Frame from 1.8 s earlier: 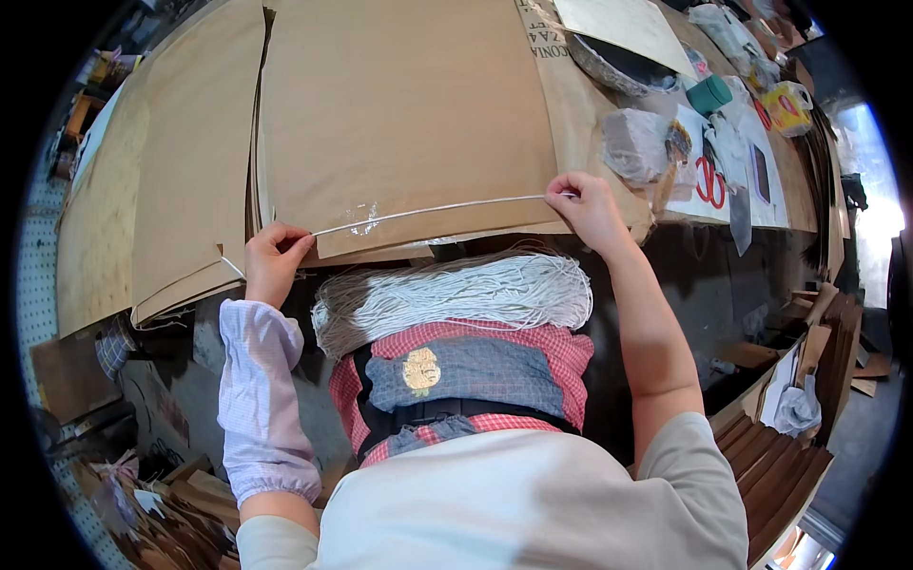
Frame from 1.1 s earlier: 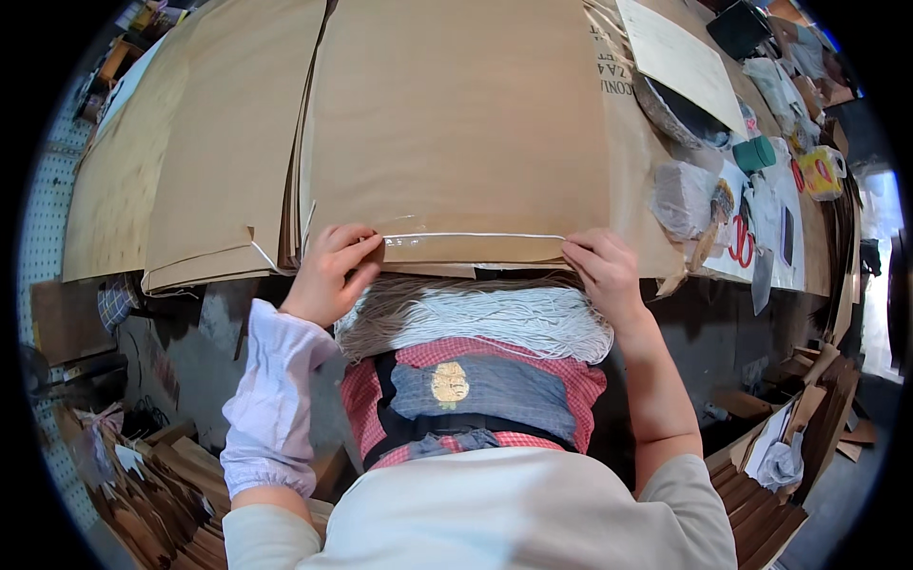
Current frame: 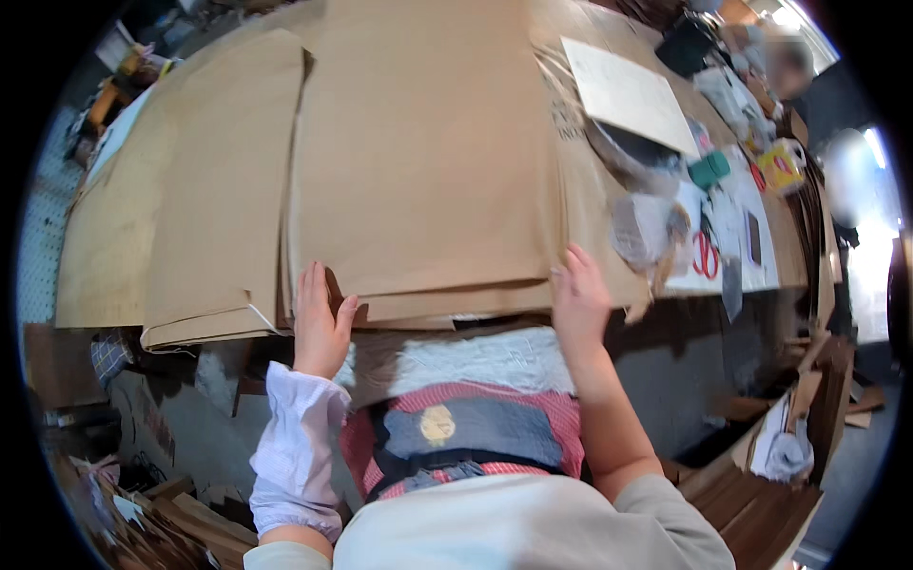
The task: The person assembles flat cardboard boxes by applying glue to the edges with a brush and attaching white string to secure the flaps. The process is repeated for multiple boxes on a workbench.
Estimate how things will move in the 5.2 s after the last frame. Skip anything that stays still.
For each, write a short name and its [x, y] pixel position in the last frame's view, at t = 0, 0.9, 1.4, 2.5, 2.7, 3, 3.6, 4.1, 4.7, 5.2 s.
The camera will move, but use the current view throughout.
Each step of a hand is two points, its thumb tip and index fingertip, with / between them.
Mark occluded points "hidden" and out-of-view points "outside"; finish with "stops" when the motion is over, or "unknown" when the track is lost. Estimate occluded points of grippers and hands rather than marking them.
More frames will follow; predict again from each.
wooden-handled glue brush: [671, 245] [671, 245] [671, 246] [437, 300] [408, 289] [548, 274] [670, 243] [666, 251] stops
flat brown paper box blank: [428, 150] [214, 197] [226, 187] stops
white string: hidden [281, 303] [262, 318] stops
white string: hidden hidden hidden hidden hidden hidden [393, 384] [455, 371] [455, 279] [467, 282]
left hand: [356, 300]/[315, 264] [137, 307]/[136, 316] [427, 396]/[426, 390] [338, 372]/[339, 367] [354, 353]/[357, 344] [348, 354]/[351, 346] [388, 387]/[385, 383] [280, 375]/[281, 369] [338, 290]/[336, 286] [347, 312]/[363, 287]
right hand: [555, 274]/[568, 249] [274, 302]/[280, 273] [667, 273]/[660, 243] [418, 295]/[421, 296] [393, 287]/[401, 288] [544, 265]/[553, 276] [661, 274]/[656, 248] [614, 365]/[605, 356] [565, 282]/[567, 281] [554, 279]/[566, 270]

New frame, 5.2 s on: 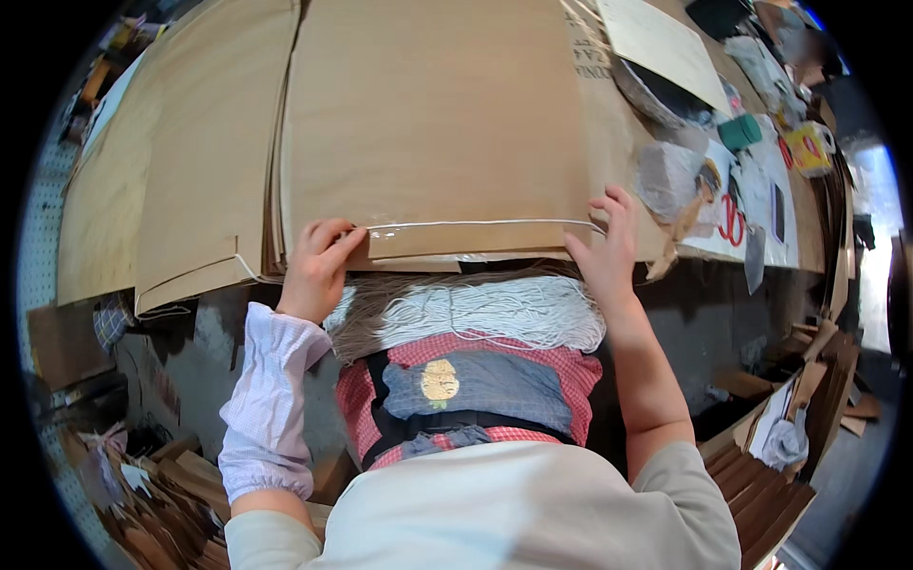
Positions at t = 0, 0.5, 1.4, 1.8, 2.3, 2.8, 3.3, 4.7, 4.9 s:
wooden-handled glue brush: [695, 204] [695, 204] [695, 204] [695, 204] [695, 204] [695, 204] [704, 190] [661, 129] [449, 234]
flat brown paper box blank: [435, 121] [434, 121] [437, 80] [435, 79] [418, 62] [198, 136] [217, 121] stops
white string: [474, 221] [507, 221] [561, 223] [562, 222] [581, 258] [290, 260] [268, 263] stops
left hand: [341, 255]/[358, 228] [336, 220]/[330, 212] [371, 246]/[325, 204] [376, 247]/[325, 204] [313, 255]/[312, 270] [133, 277]/[138, 284] [409, 290]/[406, 235] [365, 326]/[376, 317] [333, 314]/[330, 300]
right hand: [571, 222]/[584, 213] [554, 205]/[558, 190] [569, 216]/[591, 196] [568, 211]/[589, 197] [591, 221]/[589, 205] [277, 227]/[276, 217] [691, 218]/[683, 185] [681, 126]/[678, 122] [440, 248]/[429, 221]

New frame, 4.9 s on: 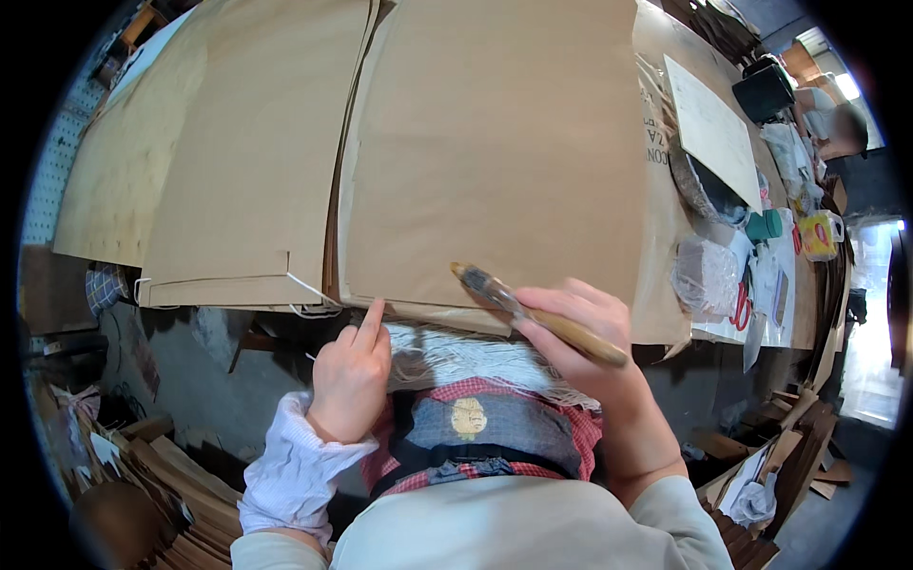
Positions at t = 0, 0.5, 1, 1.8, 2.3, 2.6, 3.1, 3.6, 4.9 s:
wooden-handled glue brush: [536, 313] [469, 304] [623, 289] [723, 294] stops
flat brown paper box blank: [496, 157] [496, 157] [496, 157] [496, 157] [496, 157] [496, 157] [496, 157] [506, 148] [518, 129]
white string: hidden hidden hidden [486, 425] [529, 280] [503, 276] [513, 274] [506, 279] [664, 324]
left hand: [379, 354]/[378, 339] [390, 340]/[388, 333] [376, 345]/[377, 339] [369, 424]/[375, 418] [330, 254]/[331, 254] [301, 253]/[300, 254] [323, 259]/[325, 230] [399, 303]/[412, 273] [370, 268]/[362, 249]
right hand: [526, 324]/[526, 300] [462, 304]/[462, 287] [621, 285]/[626, 286] [560, 436]/[553, 429] [653, 309]/[650, 301] [636, 299]/[637, 296] [618, 304]/[627, 300] [600, 307]/[607, 295] [662, 330]/[660, 285]

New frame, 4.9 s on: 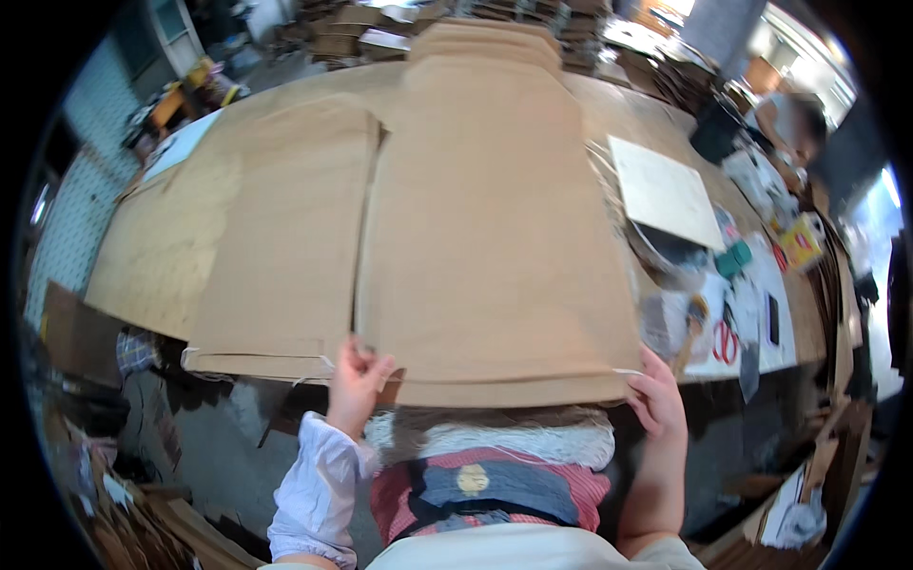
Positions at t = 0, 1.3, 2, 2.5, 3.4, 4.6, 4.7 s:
flat brown paper box blank: [492, 235] [496, 224] [406, 256] [476, 246] [470, 242] [287, 258] [287, 258]
white string: [628, 372] hidden [535, 365] [600, 375] [383, 380] [339, 372] [329, 362]
left hand: [381, 356]/[374, 343] [462, 401]/[460, 386] [322, 381]/[322, 363] [381, 370]/[372, 343] [394, 333]/[398, 337] [338, 371]/[337, 349] [376, 391]/[377, 365]
right hand: [629, 378]/[622, 341] [617, 353]/[613, 344] [550, 352]/[555, 354] [598, 361]/[597, 362] [615, 349]/[607, 331] [492, 438]/[481, 419] [529, 421]/[520, 407]

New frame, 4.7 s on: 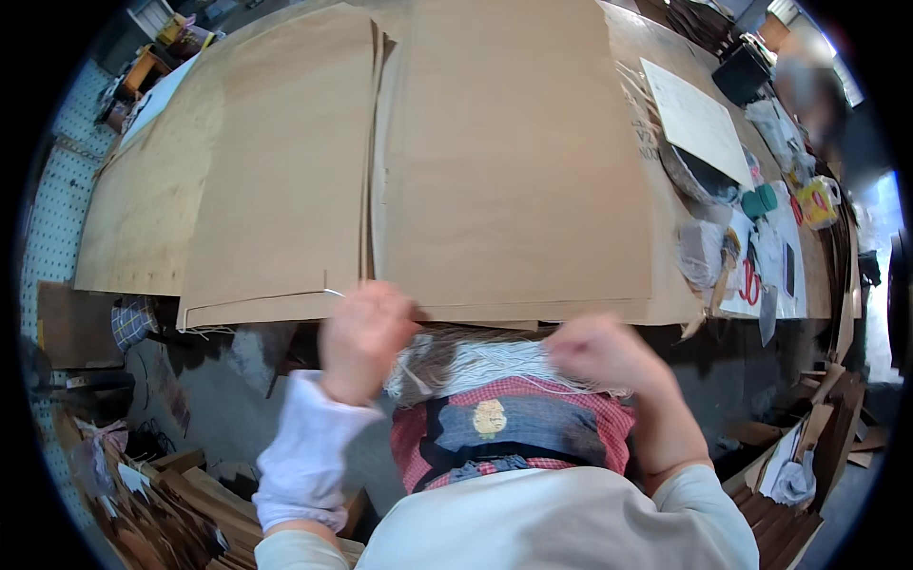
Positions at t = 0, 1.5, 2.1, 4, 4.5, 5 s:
wooden-handled glue brush: [725, 268] [630, 311] [531, 262] [726, 273] stops
flat brown paper box blank: [514, 157] [514, 157] [514, 157] [514, 157] [525, 175] [513, 163]
white string: hidden hidden hidden [528, 266] [526, 272] [325, 296]
left hand: [393, 324]/[393, 294] [449, 382]/[452, 369] [445, 333]/[437, 324] [408, 264]/[404, 259] [407, 275]/[420, 259] [421, 275]/[414, 257]
right hand: [566, 350]/[556, 335] [622, 300]/[622, 290] [522, 253]/[528, 260] [625, 277]/[628, 277] [616, 290]/[635, 282] [604, 273]/[608, 269]

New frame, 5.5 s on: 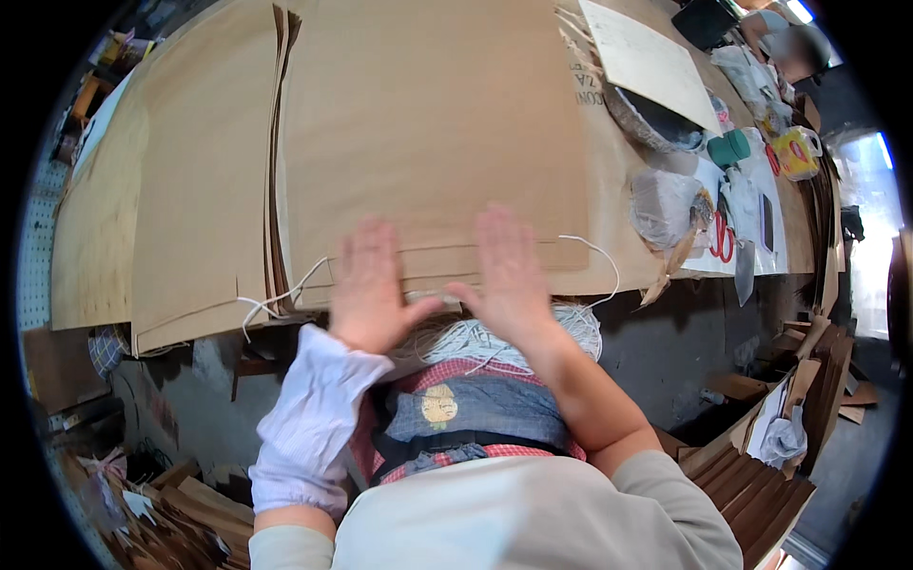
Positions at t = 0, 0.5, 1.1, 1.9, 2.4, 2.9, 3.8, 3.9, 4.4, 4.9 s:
wooden-handled glue brush: [689, 232] [689, 232] [689, 232] [689, 232] [691, 228] [710, 132] [571, 253] [477, 304] [406, 289] [590, 242]
flat brown paper box blank: [435, 128] [441, 102] [430, 99] [225, 166] [201, 208] stops
white string: [302, 282] [265, 298] [256, 310] [271, 307] hidden hidden [250, 307] stops
left hand: [416, 289]/[382, 226] [362, 261]/[317, 223] [328, 267]/[316, 258] [140, 302]/[131, 305] [319, 220]/[285, 197] [369, 287]/[345, 224] [396, 374]/[397, 360] [385, 378]/[386, 361] [389, 333]/[376, 306] [378, 344]/[371, 337]
right hand: [464, 281]/[489, 219] [556, 233]/[584, 217] [608, 251]/[603, 219] [320, 347]/[311, 322] [684, 255]/[680, 218] [697, 122]/[702, 135] [591, 261]/[594, 240] [491, 312]/[484, 283] [430, 286]/[425, 269] [586, 234]/[590, 237]

